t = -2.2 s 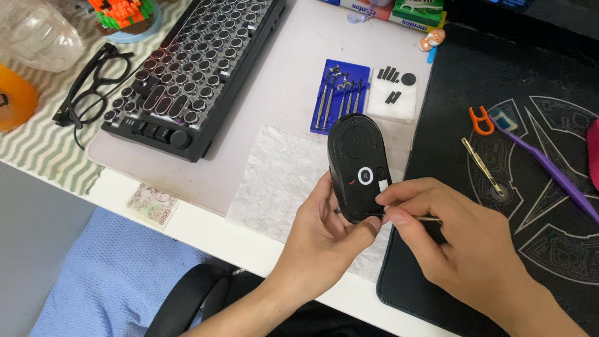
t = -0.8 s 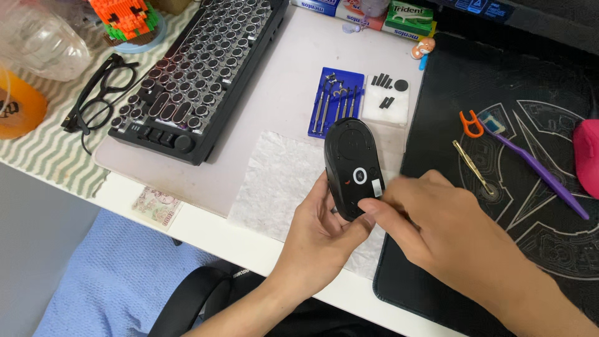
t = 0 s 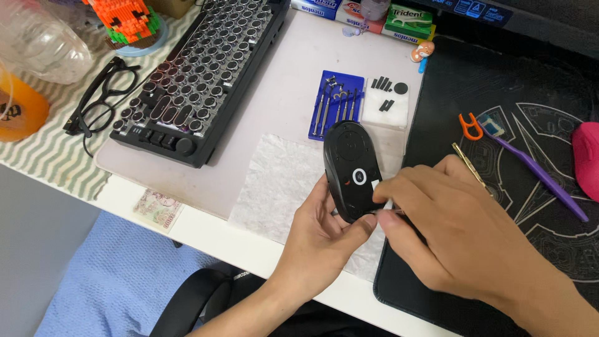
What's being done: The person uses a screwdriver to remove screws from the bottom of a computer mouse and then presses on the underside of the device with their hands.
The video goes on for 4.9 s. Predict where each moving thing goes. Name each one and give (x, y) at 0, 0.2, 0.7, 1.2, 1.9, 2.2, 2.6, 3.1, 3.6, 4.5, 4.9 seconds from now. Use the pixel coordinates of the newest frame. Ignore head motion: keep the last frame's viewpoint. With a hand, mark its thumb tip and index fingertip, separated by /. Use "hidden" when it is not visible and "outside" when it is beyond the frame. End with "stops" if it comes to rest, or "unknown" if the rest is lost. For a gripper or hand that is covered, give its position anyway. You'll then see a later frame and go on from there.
small silver screwdriver: (398, 212) (395, 213) (420, 209) (433, 212) (426, 211) (424, 214) (423, 209) (423, 210) (418, 209) (414, 207) (473, 186)
left hand: (375, 216)/(367, 171) (375, 215)/(368, 171) (373, 218)/(364, 180) (377, 220)/(374, 181) (377, 222)/(373, 181) (376, 219)/(373, 181) (378, 220)/(374, 183) (378, 218)/(371, 177) (379, 217)/(369, 171) stops
right hand: (383, 214)/(379, 200) (384, 219)/(382, 224) (403, 214)/(404, 209) (416, 212)/(432, 205) (406, 212)/(420, 203) (409, 210)/(412, 206) (406, 210)/(419, 199) (405, 210)/(405, 205) (418, 218)/(410, 206) (406, 215)/(408, 207) (449, 184)/(461, 186)

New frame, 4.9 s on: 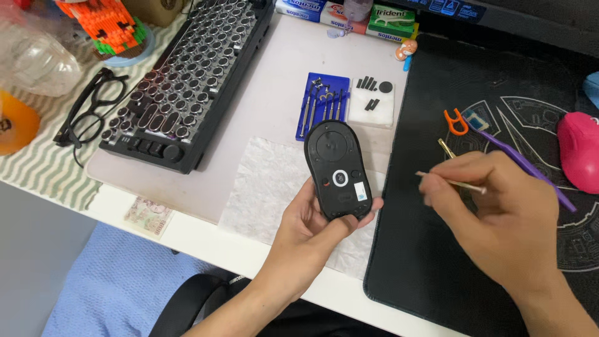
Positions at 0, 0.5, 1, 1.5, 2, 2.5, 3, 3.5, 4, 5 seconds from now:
black computer mouse: (338, 171) (345, 176) (358, 237) (318, 188) (347, 218) (365, 230) (352, 222) (346, 221) (357, 208) (435, 152)
small silver screwdriver: (452, 183) (437, 178) (431, 176) (431, 176) (431, 176) (431, 176) (431, 176) (431, 176) hidden hidden
left hand: (355, 217)/(354, 171) (361, 212)/(356, 174) (338, 211)/(318, 143) (307, 181)/(325, 155) (328, 216)/(334, 155) (349, 243)/(344, 172) (333, 229)/(332, 164) (325, 226)/(327, 162) (334, 207)/(352, 164) (423, 152)/(444, 128)
right hand: (429, 182)/(440, 183) (412, 174)/(413, 173) (386, 251)/(352, 197) (428, 216)/(398, 205) (374, 237)/(376, 159) (384, 243)/(389, 176) (378, 262)/(382, 166) (372, 256)/(372, 170) (385, 236)/(386, 154) (447, 164)/(461, 103)

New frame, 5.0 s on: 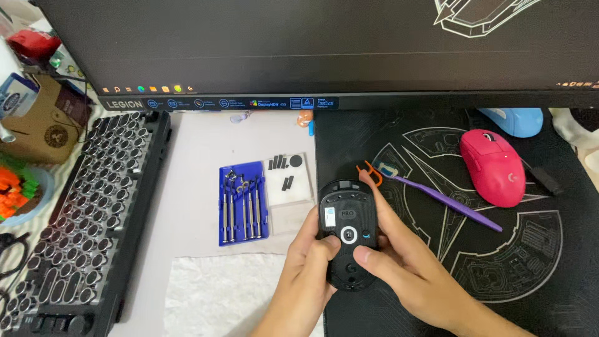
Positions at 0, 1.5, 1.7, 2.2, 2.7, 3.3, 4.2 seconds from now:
left hand: (337, 240)/(351, 202) (337, 246)/(356, 211) (336, 246)/(355, 209) (337, 245)/(356, 211) (338, 245)/(357, 214) (336, 244)/(357, 217) (335, 245)/(357, 221)

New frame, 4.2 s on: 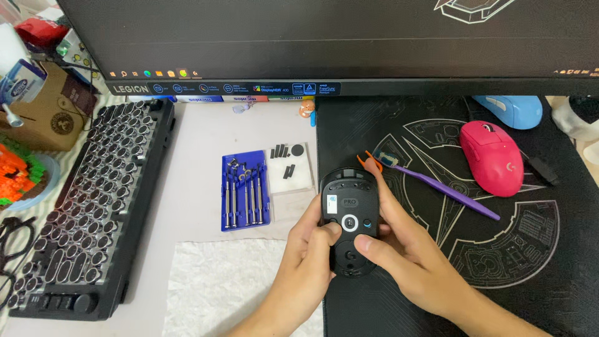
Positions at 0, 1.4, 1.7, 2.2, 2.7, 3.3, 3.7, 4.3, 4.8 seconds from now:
black computer mouse: (350, 222) (351, 222) (340, 213) (338, 210) (341, 215) stops
left hand: (334, 228)/(357, 206) (333, 227)/(355, 197) (330, 219)/(350, 182) (327, 213)/(346, 180) (329, 218)/(351, 188) (332, 218)/(350, 184) stops
right hand: (359, 239)/(364, 163) (359, 238)/(366, 164) (383, 266)/(399, 272) unknown

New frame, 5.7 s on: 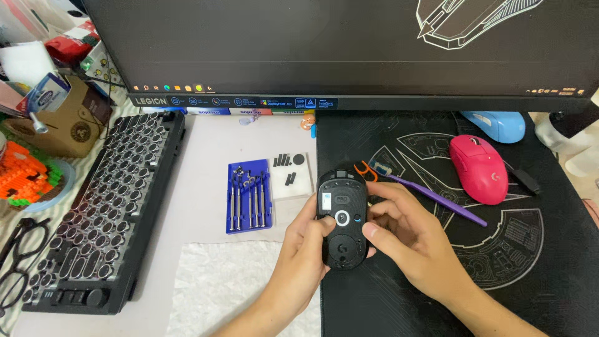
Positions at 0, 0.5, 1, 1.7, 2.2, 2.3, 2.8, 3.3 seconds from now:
black computer mouse: (343, 219) (342, 219) (343, 219) (343, 219) (343, 218) (343, 218) (343, 219) (321, 196)
left hand: (333, 221)/(351, 192) (335, 221)/(349, 191) (332, 221)/(349, 195) (332, 220)/(349, 203) (332, 219)/(351, 195) (332, 220)/(352, 194) (334, 221)/(351, 186) (314, 199)/(317, 159)
right hand: (366, 230)/(360, 188) (366, 230)/(361, 188) (367, 230)/(360, 187) (366, 230)/(362, 188) (367, 230)/(361, 187) (367, 228)/(361, 186) (369, 228)/(361, 189) (423, 174)/(408, 172)

